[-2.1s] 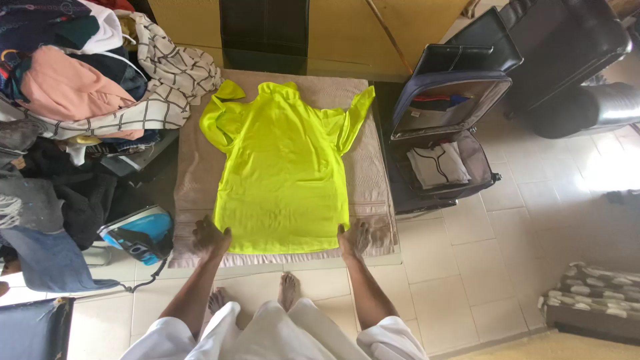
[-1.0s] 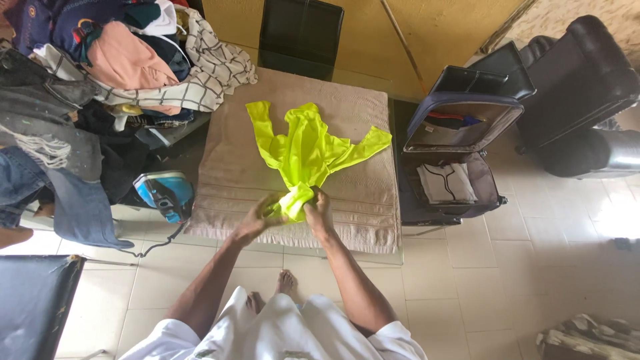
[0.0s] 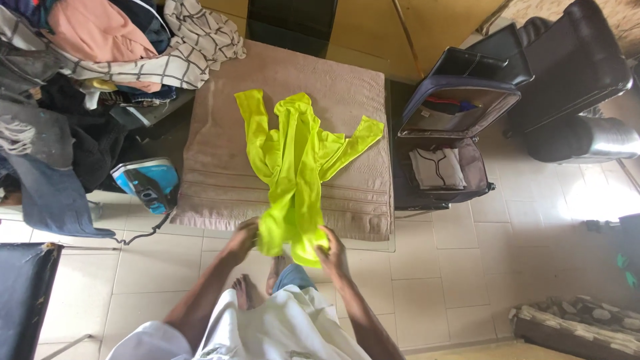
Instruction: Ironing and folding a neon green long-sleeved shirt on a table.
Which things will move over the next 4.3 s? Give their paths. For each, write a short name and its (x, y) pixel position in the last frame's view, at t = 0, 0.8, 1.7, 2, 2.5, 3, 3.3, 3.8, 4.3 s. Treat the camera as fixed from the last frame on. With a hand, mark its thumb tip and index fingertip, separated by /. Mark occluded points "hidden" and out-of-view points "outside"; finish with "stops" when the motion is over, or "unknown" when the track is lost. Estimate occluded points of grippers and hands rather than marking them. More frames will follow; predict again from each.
neon green long-sleeved shirt: (296, 175) (286, 183) (286, 193) (280, 197) (226, 247) (266, 240) (285, 225) (303, 193) (302, 167)
left hand: (258, 225)/(266, 224) (266, 139)/(265, 131) (287, 157)/(287, 154) (281, 181)/(292, 168) (188, 263)/(202, 231) (190, 232)/(189, 219) (203, 223)/(208, 206) (253, 146)/(253, 134) (263, 80)/(272, 75)
right hand: (317, 245)/(321, 225) (316, 142)/(317, 133) (315, 154)/(311, 156) (297, 156)/(296, 143) (283, 237)/(271, 224) (332, 228)/(333, 221) (360, 245)/(356, 228) (400, 170)/(406, 168) (393, 107)/(395, 105)

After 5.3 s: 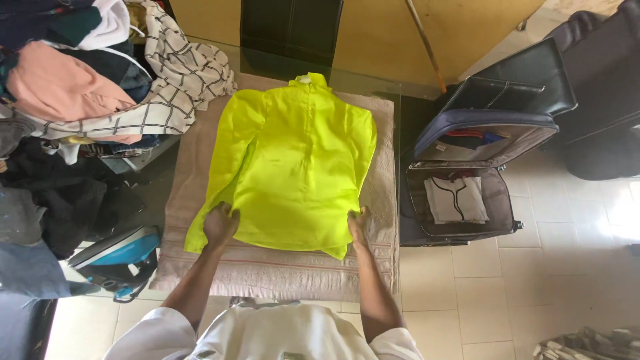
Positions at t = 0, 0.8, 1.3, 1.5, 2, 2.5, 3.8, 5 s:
neon green long-sleeved shirt: (296, 168) (296, 165) (295, 166) (295, 166) (295, 166) (295, 166) (295, 166) (294, 149)
blue steam iron: (118, 260) (118, 260) (118, 260) (118, 260) (118, 260) (101, 240) (279, 137) (261, 180)
left hand: (236, 210)/(229, 207) (226, 228)/(219, 208) (256, 242)/(256, 219) (253, 250)/(254, 228) (241, 266)/(235, 248) (226, 290)/(217, 288) (239, 191)/(237, 189) (189, 144)/(182, 142)
right hand: (350, 211)/(356, 210) (361, 228)/(362, 223) (334, 233)/(343, 220) (338, 238)/(345, 225) (185, 263)/(188, 240) (99, 271)/(109, 262) (273, 111)/(274, 121) (258, 161)/(264, 176)

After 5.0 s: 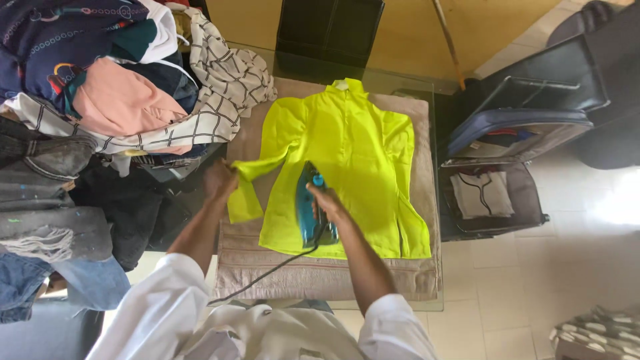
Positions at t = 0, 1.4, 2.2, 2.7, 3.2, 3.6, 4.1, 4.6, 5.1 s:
blue steam iron: (314, 205) (324, 235) (375, 181) (379, 173) (392, 191) (388, 152) (379, 136) (380, 199) (400, 242)
left hand: (235, 168)/(226, 165) (314, 205)/(312, 193) (327, 227)/(323, 200) (367, 143)/(362, 137) (394, 135)/(400, 121) (342, 152)/(338, 137) (329, 172)/(322, 150) (334, 183)/(323, 156) (324, 238)/(322, 209)
right hand: (309, 185)/(315, 200) (320, 219)/(323, 238) (374, 164)/(378, 178) (377, 152)/(377, 165) (388, 178)/(384, 192) (391, 129)/(388, 142) (382, 110)/(380, 123) (379, 180)/(378, 190) (403, 229)/(403, 239)

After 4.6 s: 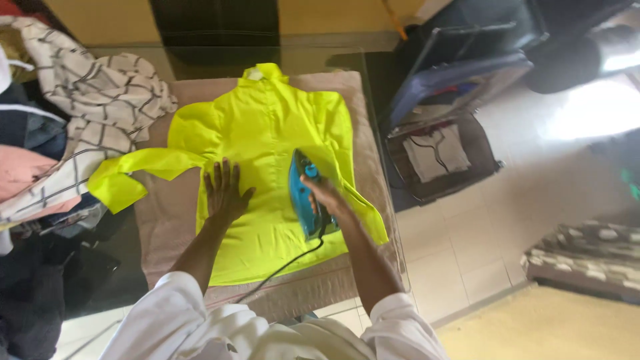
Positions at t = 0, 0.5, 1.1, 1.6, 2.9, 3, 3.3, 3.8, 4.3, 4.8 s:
blue steam iron: (310, 195) (341, 234) (273, 243) (263, 173) (233, 124) (238, 136) (230, 183) (205, 255) (265, 229) (277, 153)
left hand: (256, 189)/(236, 162) (256, 253)/(247, 223) (227, 270)/(211, 243) (208, 279)/(193, 250) (195, 278)/(190, 248) (194, 280)/(188, 249) (192, 287)/(189, 254) (172, 256)/(167, 241) (235, 250)/(222, 223) (242, 248)/(230, 223)
right hand: (301, 176)/(306, 186) (340, 221)/(344, 230) (264, 245)/(276, 245) (253, 154)/(259, 164) (218, 107)/(228, 115) (223, 118)/(231, 126) (214, 170)/(223, 176) (192, 251)/(202, 256) (258, 220)/(262, 229) (269, 138)/(276, 149)

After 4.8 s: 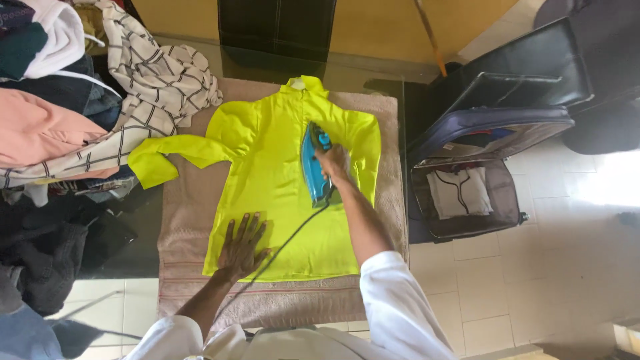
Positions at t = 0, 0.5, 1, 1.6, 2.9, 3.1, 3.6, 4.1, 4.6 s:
neon green long-sleeved shirt: (290, 180) (290, 180) (290, 180) (290, 180) (290, 180) (290, 180) (311, 195) (309, 196) (310, 188)
blue steam iron: (318, 165) (336, 175) (323, 261) (234, 281) (122, 322) (125, 317) stops
left hand: (269, 250)/(262, 223) (267, 252)/(263, 223) (257, 268)/(254, 240) (196, 329)/(191, 306) (199, 355)/(198, 349) (225, 345)/(223, 341) (241, 263)/(221, 255) (233, 266)/(227, 262) (300, 274)/(293, 261)
right hand: (315, 149)/(319, 161) (331, 160)/(338, 174) (319, 248)/(321, 251) (225, 271)/(232, 275) outside/(124, 330) (180, 326)/(183, 309) (365, 261)/(379, 257) (370, 262)/(373, 259) (402, 253)/(405, 252)

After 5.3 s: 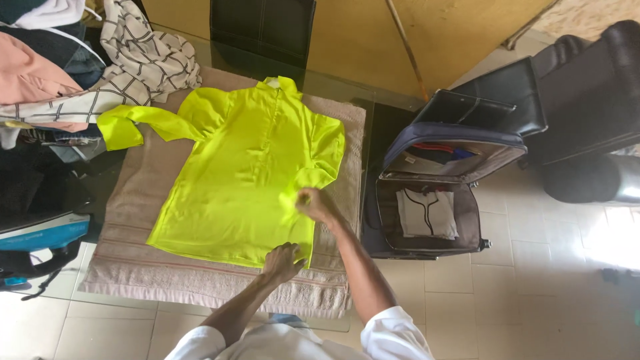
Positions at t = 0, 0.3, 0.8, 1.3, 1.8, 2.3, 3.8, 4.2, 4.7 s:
neon green long-sleeved shirt: (255, 175) (246, 175) (246, 176) (238, 175) (240, 173) (245, 175) (245, 177) (245, 176) (242, 166)
left hand: (306, 261)/(297, 251) (307, 260)/(293, 252) (290, 255)/(290, 256) (271, 258)/(269, 257) (276, 220)/(267, 215) (196, 207)/(193, 205) (200, 233)/(204, 244) (210, 231)/(201, 231) (261, 249)/(265, 235)
right hand: (302, 195)/(301, 192) (334, 165)/(341, 164) (323, 128)/(325, 126) (270, 130)/(272, 128) (296, 165)/(296, 165) (288, 182)/(290, 171) (278, 146)/(283, 126) (277, 151)/(279, 124) (275, 152)/(282, 121)

